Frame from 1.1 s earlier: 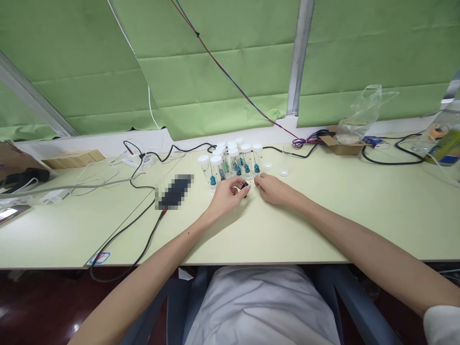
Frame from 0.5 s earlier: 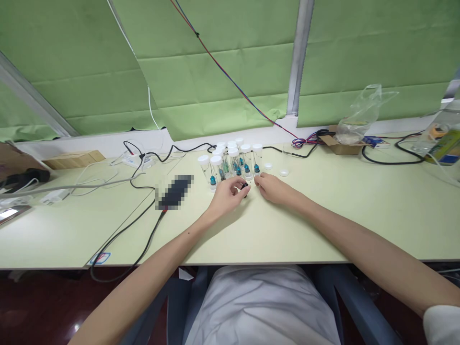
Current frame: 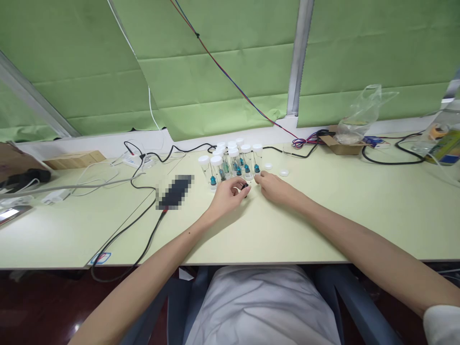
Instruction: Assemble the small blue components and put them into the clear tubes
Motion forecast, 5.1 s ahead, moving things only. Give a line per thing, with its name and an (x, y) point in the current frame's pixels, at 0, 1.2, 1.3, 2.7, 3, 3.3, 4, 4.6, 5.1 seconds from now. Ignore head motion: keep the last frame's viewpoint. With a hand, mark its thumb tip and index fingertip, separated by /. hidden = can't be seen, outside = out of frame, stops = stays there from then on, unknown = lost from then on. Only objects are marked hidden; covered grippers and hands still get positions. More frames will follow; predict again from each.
small black component housing: (244, 186) (244, 186) (243, 186) (235, 180) stops
left hand: (250, 187)/(248, 188) (251, 186)/(247, 186) (251, 186)/(247, 186) (241, 182)/(241, 180) (239, 182)/(241, 180) (238, 182)/(239, 179) (238, 182)/(240, 180) stops
right hand: (267, 185)/(257, 186) (271, 184)/(264, 186) (271, 183)/(264, 186) (256, 171)/(250, 175) (254, 176)/(249, 181) stops

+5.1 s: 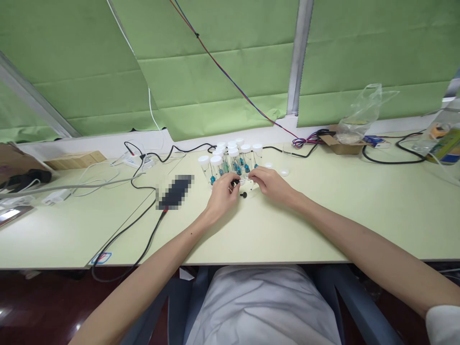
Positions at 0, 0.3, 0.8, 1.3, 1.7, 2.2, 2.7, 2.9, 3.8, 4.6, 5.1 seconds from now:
left hand: (238, 184)/(242, 182) (240, 187)/(245, 184) (246, 187)/(248, 186) (247, 186)/(249, 189) (246, 186)/(248, 188) (247, 185)/(248, 188) (248, 184)/(251, 189) (248, 184)/(251, 189) (248, 183)/(251, 188) (245, 178)/(245, 182) (246, 178)/(244, 184)
right hand: (253, 178)/(248, 182) (253, 178)/(247, 183) (251, 179)/(246, 183) (250, 179)/(245, 183) (250, 174)/(247, 179) (248, 177)/(246, 177) (249, 176)/(248, 180) (249, 176)/(248, 180) (249, 175)/(247, 177) (245, 192)/(248, 190) (253, 191)/(252, 195)

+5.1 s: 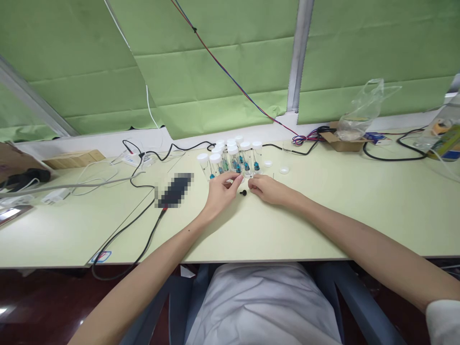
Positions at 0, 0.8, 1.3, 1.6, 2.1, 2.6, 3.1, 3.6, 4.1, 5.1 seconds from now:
right hand: (252, 189)/(251, 193) (252, 187)/(251, 188) (249, 189)/(248, 185) (248, 191)/(246, 186) stops

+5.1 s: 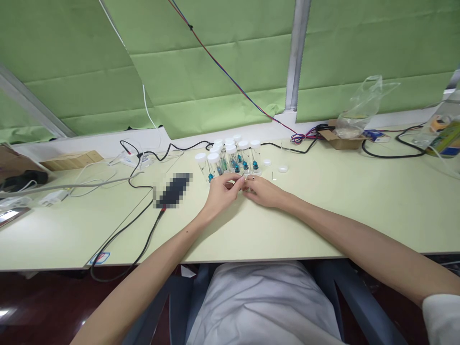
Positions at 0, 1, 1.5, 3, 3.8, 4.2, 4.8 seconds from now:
small black knob-shaped cap: hidden hidden hidden (236, 194) (238, 191) (234, 181) (234, 182)
left hand: (246, 179)/(246, 184) (246, 179)/(246, 185) (247, 180)/(247, 186) (242, 173)/(241, 180) (242, 171)/(240, 183) (238, 167)/(238, 179) (237, 169)/(238, 179)
right hand: (245, 192)/(243, 194) (245, 192)/(243, 193) (245, 192)/(243, 193) (244, 190)/(239, 185) (241, 194)/(237, 197) (241, 188)/(236, 191) (240, 189)/(231, 194)

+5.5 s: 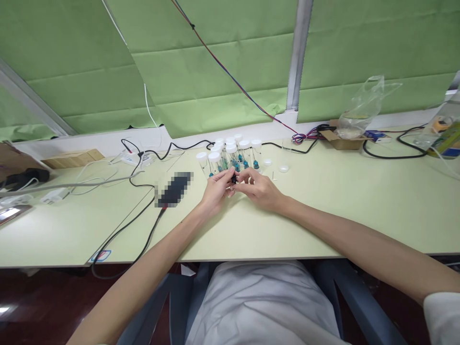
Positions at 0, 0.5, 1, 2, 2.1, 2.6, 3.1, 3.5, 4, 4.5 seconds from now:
small black knob-shaped cap: (234, 180) (235, 178) (238, 175) (243, 175) (243, 175) (240, 173) (245, 176) (242, 176) (244, 176) (240, 175)
right hand: (242, 186)/(233, 192) (240, 187)/(234, 189) (242, 183)/(237, 178) (244, 173)/(243, 174) (244, 172)/(244, 175) (244, 174)/(246, 175) (244, 168)/(244, 182) (244, 171)/(243, 179) (243, 169)/(242, 185) (243, 175)/(243, 178)

